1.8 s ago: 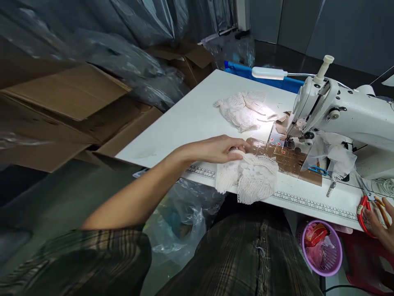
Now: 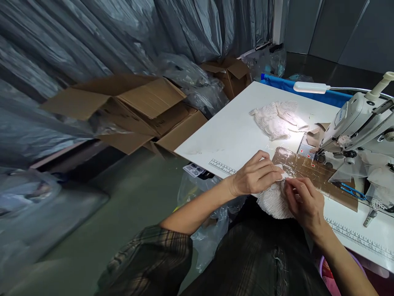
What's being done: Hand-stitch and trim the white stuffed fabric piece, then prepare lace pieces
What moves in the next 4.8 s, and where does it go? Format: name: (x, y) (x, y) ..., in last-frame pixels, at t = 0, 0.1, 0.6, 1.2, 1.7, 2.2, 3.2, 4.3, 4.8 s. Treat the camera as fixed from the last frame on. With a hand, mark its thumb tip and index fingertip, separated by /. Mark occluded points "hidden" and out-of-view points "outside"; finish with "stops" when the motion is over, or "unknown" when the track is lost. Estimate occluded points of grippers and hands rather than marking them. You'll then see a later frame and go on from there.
white lace fabric piece: (276, 196) (276, 195) (279, 197) (279, 198) (283, 198) (267, 194) (225, 136) (235, 137) (235, 137)
white lace fabric piece: (274, 120) (274, 120) (274, 120) (274, 120) (274, 120) (274, 120) (271, 117) (296, 185) (293, 185)
left hand: (280, 176)/(282, 180) (282, 177)/(282, 180) (289, 175)/(285, 181) (287, 174)/(283, 178) (286, 173)/(280, 181) (273, 174)/(273, 166) (253, 149)/(257, 135) (278, 182)/(282, 164) (272, 166)/(274, 164)
right hand: (289, 184)/(282, 179) (289, 187)/(281, 180) (294, 183)/(285, 179) (295, 179)/(284, 173) (302, 166)/(299, 167) (271, 189)/(273, 161) (275, 132)/(273, 134) (321, 172)/(317, 172) (318, 169)/(315, 165)

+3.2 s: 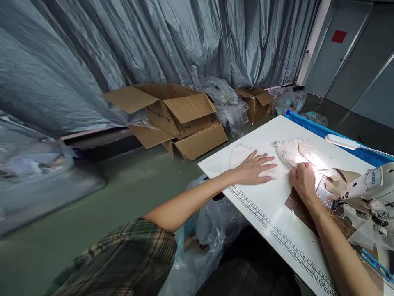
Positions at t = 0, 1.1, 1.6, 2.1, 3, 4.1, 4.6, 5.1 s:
white lace fabric piece: (247, 161) (258, 166) stops
white lace fabric piece: (294, 154) (317, 240) (312, 237) (319, 244) (327, 256) (328, 259) (320, 257) (320, 261)
left hand: (271, 180)/(276, 167) (295, 228)/(299, 206) (290, 207)/(291, 203) (350, 235)/(353, 224) (347, 250)/(356, 215) (351, 254)/(351, 241) (338, 241)/(344, 238) (337, 244)/(332, 243)
right hand: (295, 168)/(293, 169) (344, 229)/(336, 225) (339, 223)/(333, 214) (349, 228)/(346, 215) (379, 233)/(365, 220) (366, 239)/(367, 234) (345, 239)/(339, 242) (369, 241)/(368, 241)

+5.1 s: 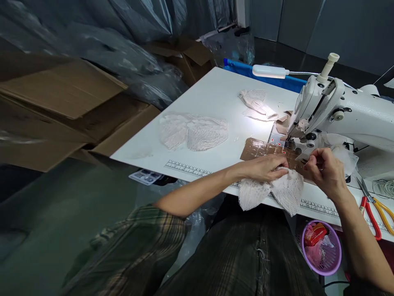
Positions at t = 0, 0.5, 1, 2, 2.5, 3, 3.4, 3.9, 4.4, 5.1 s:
white lace fabric piece: (272, 189) (272, 187) (273, 188) (273, 191) (274, 191) (277, 190) (279, 184) (282, 182) (281, 185) (279, 187)
left hand: (286, 172)/(285, 173) (291, 176)/(273, 172) (293, 172)/(297, 159) (287, 170)/(294, 163) (288, 171)/(294, 163) (293, 177)/(297, 166) (287, 163)/(296, 162) (290, 176)/(301, 170) (289, 168)/(299, 163) (294, 171)/(295, 155)
right hand: (307, 159)/(307, 159) (299, 167)/(294, 160) (293, 162)/(290, 156) (293, 166)/(290, 171) (296, 166)/(296, 167) (295, 163)/(292, 157) (290, 167)/(286, 170) (291, 167)/(293, 171) (289, 168)/(291, 172) (293, 164)/(292, 163)

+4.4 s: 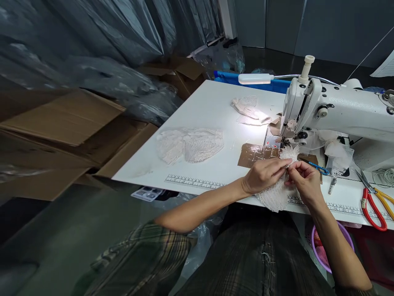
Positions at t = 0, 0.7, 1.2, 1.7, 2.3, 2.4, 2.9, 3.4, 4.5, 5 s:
red and yellow handled scissors: (372, 197) (372, 197) (372, 197) (372, 197) (372, 197) (372, 197) (372, 197) (372, 197) hidden (310, 207)
white lace fabric piece: (279, 186) (277, 187) (276, 188) (275, 190) (276, 192) (277, 192) (273, 195) (273, 196) (279, 193) (277, 195)
left hand: (285, 167)/(294, 162) (291, 170)/(290, 155) (291, 174)/(283, 164) (291, 176)/(280, 166) (290, 179)/(295, 175) (288, 180)/(295, 170) (286, 182)/(295, 174) (287, 179)/(293, 175) (292, 175)/(293, 171) (292, 180)/(294, 171)
right hand: (285, 168)/(288, 172) (288, 164)/(289, 163) (288, 167)/(293, 163) (282, 174)/(286, 169) (288, 170)/(292, 168) (288, 169)/(291, 167) (290, 173)/(283, 174) (292, 171)/(291, 178) unknown

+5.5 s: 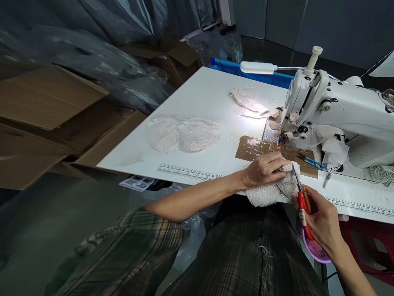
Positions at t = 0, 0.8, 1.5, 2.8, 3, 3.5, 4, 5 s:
red and yellow handled scissors: (303, 200) (369, 202) (364, 196) stops
left hand: (289, 172)/(291, 164) (281, 162)/(288, 143) (285, 171)/(305, 166) (288, 178)/(283, 180) (288, 178)/(283, 179) (286, 180)/(282, 177) (287, 183)/(284, 179) (280, 166)/(277, 164)
right hand: (295, 199)/(295, 189) (358, 200)/(369, 191) (291, 194)/(305, 158) (293, 183)/(289, 183) (292, 182)/(287, 182) (303, 179)/(300, 176) (288, 189)/(304, 163) (317, 183)/(305, 184)

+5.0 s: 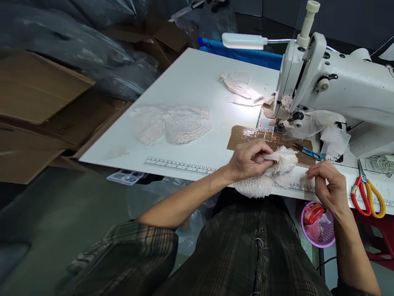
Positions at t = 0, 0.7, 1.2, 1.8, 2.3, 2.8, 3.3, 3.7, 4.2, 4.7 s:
red and yellow handled scissors: (365, 187) (365, 187) (365, 187) (365, 187) (365, 187) (365, 187) (365, 186) (370, 191) (308, 197) (305, 199)
white lace fabric piece: (268, 171) (276, 170) (272, 169) (285, 171) (290, 168) (287, 171) stops
left hand: (274, 157)/(270, 156) (258, 166)/(263, 152) (251, 168)/(251, 156) (288, 182)/(302, 170) (291, 178)/(301, 173) (287, 176)/(286, 174) (284, 175)/(284, 171) stops
right hand: (314, 175)/(301, 176) (283, 156)/(282, 142) (311, 153)/(310, 140) (294, 179)/(292, 180) (299, 175)/(294, 178) (300, 174)/(297, 175) (367, 193)/(367, 187) (362, 197)/(370, 186) (313, 200)/(308, 185) (309, 200)/(305, 186)

